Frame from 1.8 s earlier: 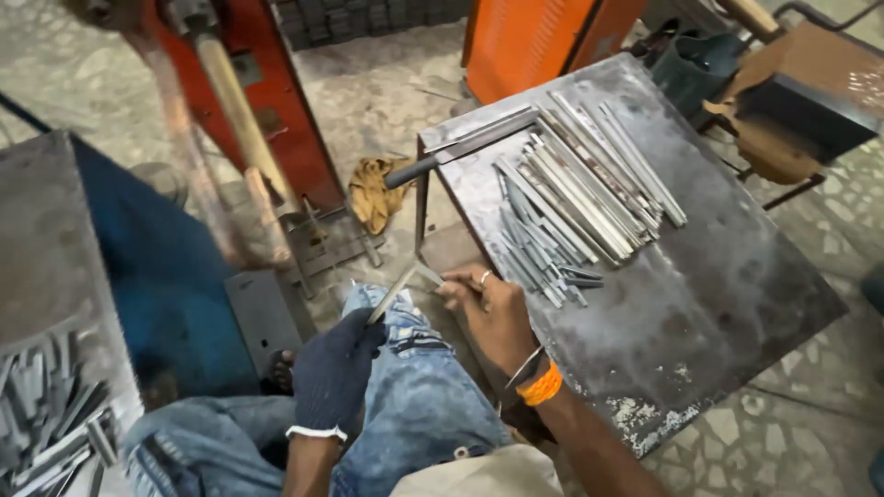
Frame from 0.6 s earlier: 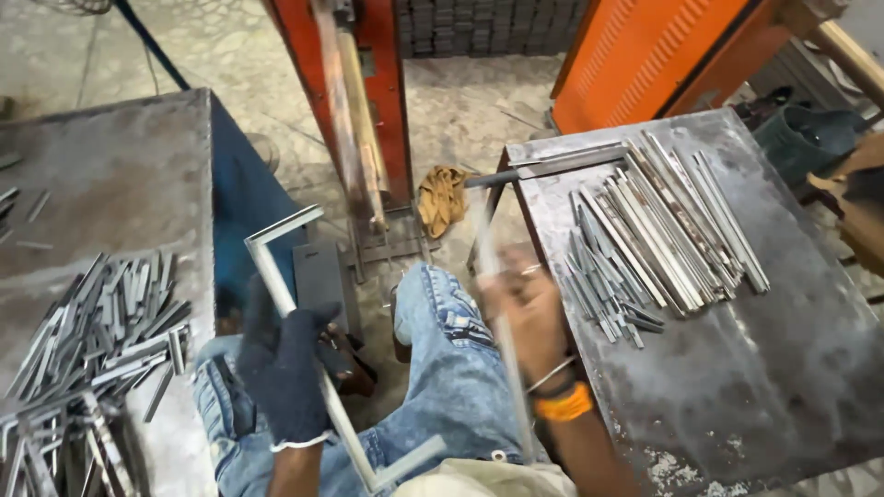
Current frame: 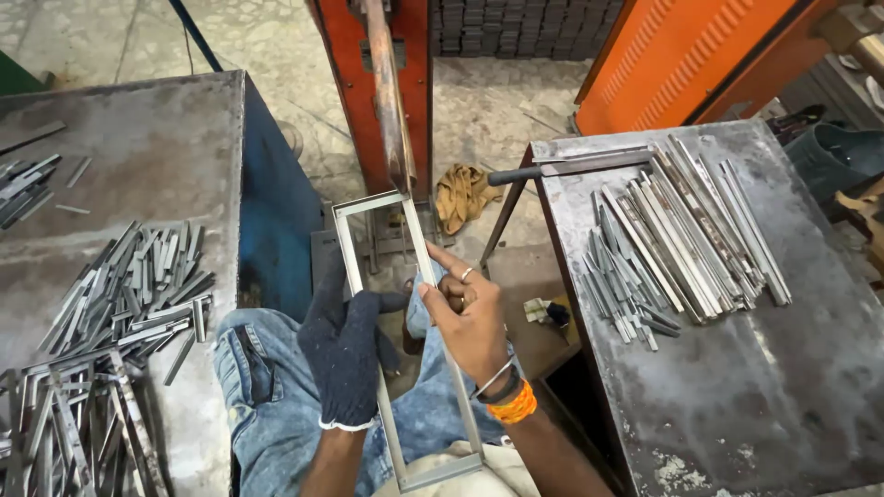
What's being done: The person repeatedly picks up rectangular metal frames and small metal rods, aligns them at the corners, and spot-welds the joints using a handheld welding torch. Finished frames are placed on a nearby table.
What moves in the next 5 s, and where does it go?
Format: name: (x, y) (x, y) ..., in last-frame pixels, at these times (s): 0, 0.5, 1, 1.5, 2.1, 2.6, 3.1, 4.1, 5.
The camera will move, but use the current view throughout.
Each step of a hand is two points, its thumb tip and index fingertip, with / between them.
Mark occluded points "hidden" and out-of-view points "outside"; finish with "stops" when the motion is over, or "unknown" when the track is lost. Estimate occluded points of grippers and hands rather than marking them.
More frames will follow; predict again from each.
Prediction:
rectangular metal frame: (407, 338) (407, 336) (461, 296) (529, 221) (530, 228) (533, 231) (506, 269) (304, 289) (271, 286)
left hand: (368, 295)/(347, 250) (371, 294)/(354, 253) (430, 301)/(396, 266) (426, 220)/(409, 195) (421, 219)/(412, 202) (422, 221)/(416, 201) (364, 254)/(380, 236) (295, 232)/(335, 252) (283, 227)/(318, 259)
right hand: (421, 290)/(425, 245) (423, 288)/(429, 240) (465, 257)/(464, 222) (477, 204)/(468, 185) (480, 208)/(460, 189) (491, 216)/(463, 193) (458, 245)/(447, 234) (434, 267)/(440, 233) (427, 285)/(433, 244)

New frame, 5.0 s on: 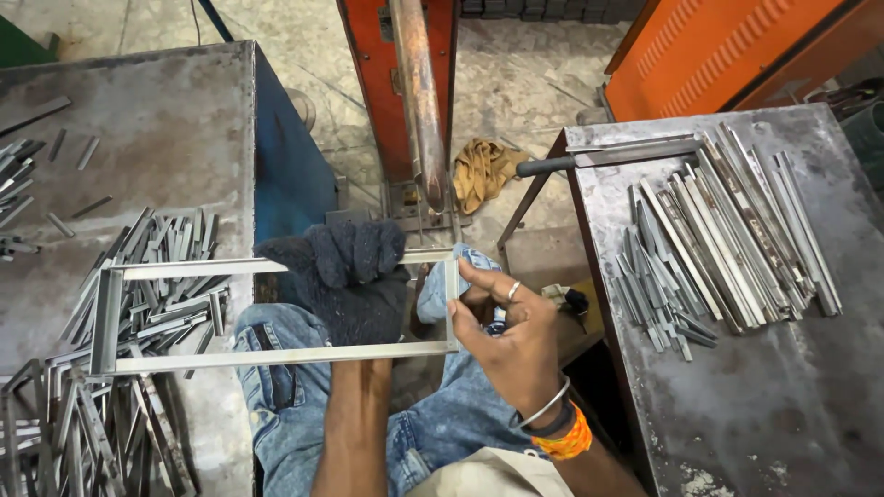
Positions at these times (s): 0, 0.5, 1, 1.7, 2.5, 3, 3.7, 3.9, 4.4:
rectangular metal frame: (279, 312) (282, 305) (289, 301) (299, 288) (303, 276) (248, 305) (45, 473) (41, 482) (41, 482)
left hand: (292, 247)/(331, 281) (299, 247)/(331, 278) (295, 246)/(331, 281) (283, 211)/(328, 262) (292, 198)/(335, 248) (245, 234)/(293, 288) (62, 464)/(52, 472) (172, 380)/(160, 374) (215, 304)/(206, 312)
right hand: (452, 309)/(459, 262) (451, 309)/(461, 268) (452, 306)/(463, 262) (448, 262)/(452, 226) (447, 256)/(452, 231) (474, 269)/(490, 267) (379, 389)/(374, 379) (381, 379)/(378, 368) (422, 355)/(423, 346)

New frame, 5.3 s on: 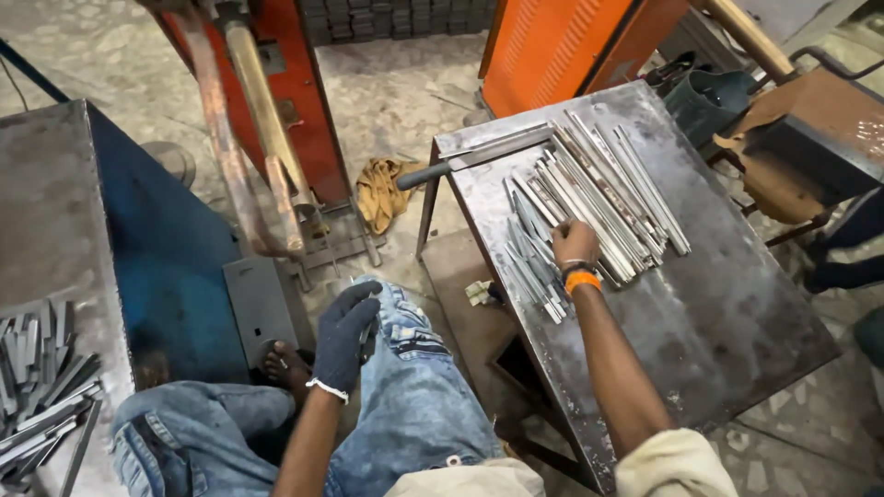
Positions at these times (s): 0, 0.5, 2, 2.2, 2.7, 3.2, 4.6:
rust-spotted rectangular metal frame: hidden hidden (401, 244) (409, 237) (412, 233) (416, 238) (275, 325)
left hand: (372, 304)/(379, 291) (369, 308)/(375, 298) (285, 287)/(261, 256) (298, 277)/(276, 248) (293, 268)/(281, 248) (296, 271)/(285, 253) (362, 300)/(372, 297)
right hand: (550, 231)/(558, 231) (551, 216)/(556, 215) (367, 254)/(360, 233) (365, 248)/(359, 230) (368, 245)/(370, 231) (372, 248)/(373, 235) (448, 258)/(441, 265)

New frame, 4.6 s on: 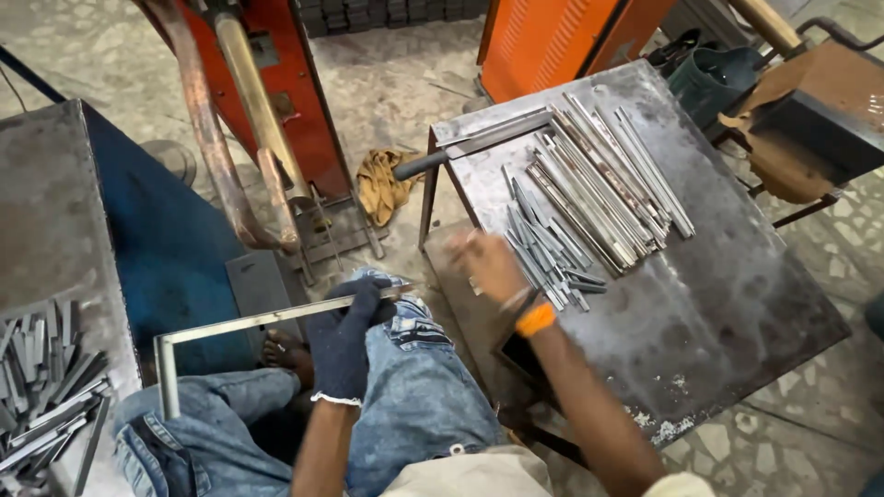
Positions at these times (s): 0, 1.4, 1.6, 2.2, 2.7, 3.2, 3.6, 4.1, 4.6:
rust-spotted rectangular metal frame: (283, 316) (245, 319) (204, 336) (149, 334) (140, 314) (145, 319) (241, 351) (355, 365) (360, 357)
short metal strip: hidden (492, 229) (382, 270) (316, 270) (310, 260) (309, 263) hidden hidden hidden
left hand: (370, 289)/(380, 286) (328, 281)/(334, 273) (278, 290)/(287, 282) (232, 280)/(239, 274) (223, 262)/(233, 259) (223, 270)/(234, 264) (301, 314)/(292, 311) (374, 295)/(380, 309) (354, 313)/(372, 318)
right hand: (455, 247)/(448, 254) (479, 236)/(486, 217) (381, 285)/(382, 252) (315, 282)/(313, 246) (305, 265)/(304, 233) (308, 271)/(328, 196) (376, 282)/(392, 218) (529, 226)/(542, 229) (564, 223)/(571, 220)

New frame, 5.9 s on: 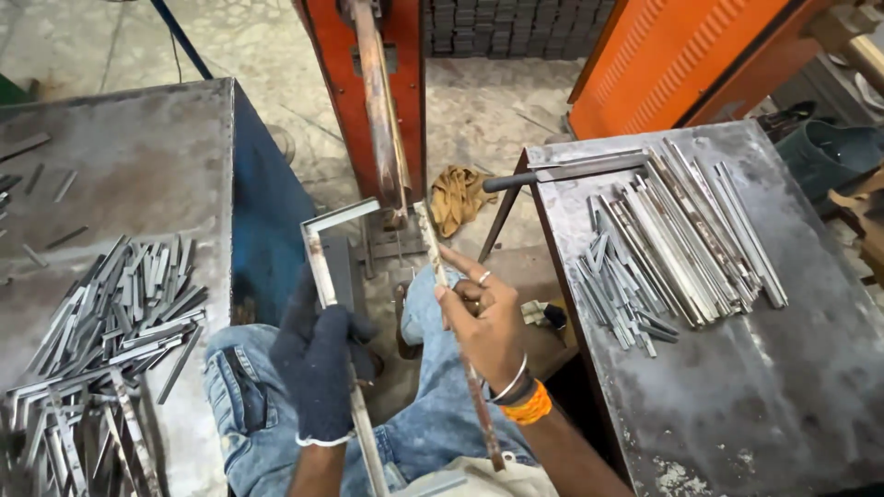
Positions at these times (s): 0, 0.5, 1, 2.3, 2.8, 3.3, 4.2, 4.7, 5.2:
rust-spotted rectangular metal frame: (345, 362) (396, 358) (396, 356) (524, 225) (527, 227) (530, 241) (308, 325) (284, 298) (276, 279)
long rusty metal strip: (459, 334) (433, 340) (434, 344) hidden hidden hidden hidden hidden hidden
left hand: (335, 311)/(316, 265) (355, 314)/(335, 265) (352, 313)/(338, 269) (409, 231)/(397, 210) (407, 230)/(404, 219) (416, 244)/(400, 218) (358, 266)/(375, 255) (274, 227)/(321, 260) (269, 203)/(318, 240)
right hand: (439, 292)/(441, 247) (413, 298)/(417, 252) (415, 298)/(420, 250) (440, 216)/(418, 201) (445, 216)/(417, 201) (445, 227)/(429, 217) (440, 297)/(444, 267) (410, 254)/(416, 228) (407, 237)/(413, 212)

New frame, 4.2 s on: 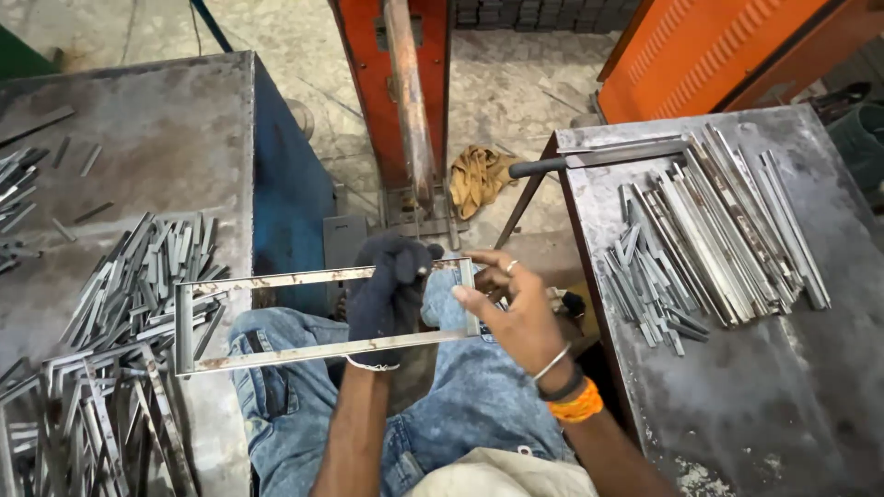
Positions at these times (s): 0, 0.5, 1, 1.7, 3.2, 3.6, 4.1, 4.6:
rust-spotted rectangular metal frame: (329, 316) (305, 293) (298, 273) (292, 285) (301, 276) (204, 328) (89, 468) (40, 482)
left hand: (380, 256)/(399, 245) (295, 214)/(343, 249) (290, 189)/(339, 228) (286, 209)/(333, 242) (287, 199)/(332, 234) (264, 250)/(292, 268) (60, 440)/(60, 446) (134, 434)/(124, 428)
right hand: (464, 291)/(468, 259) (435, 245)/(441, 218) (432, 227)/(438, 201) (425, 248)/(463, 214) (425, 235)/(457, 220) (386, 311)/(403, 311) (321, 373)/(330, 369) (315, 378)/(323, 376)

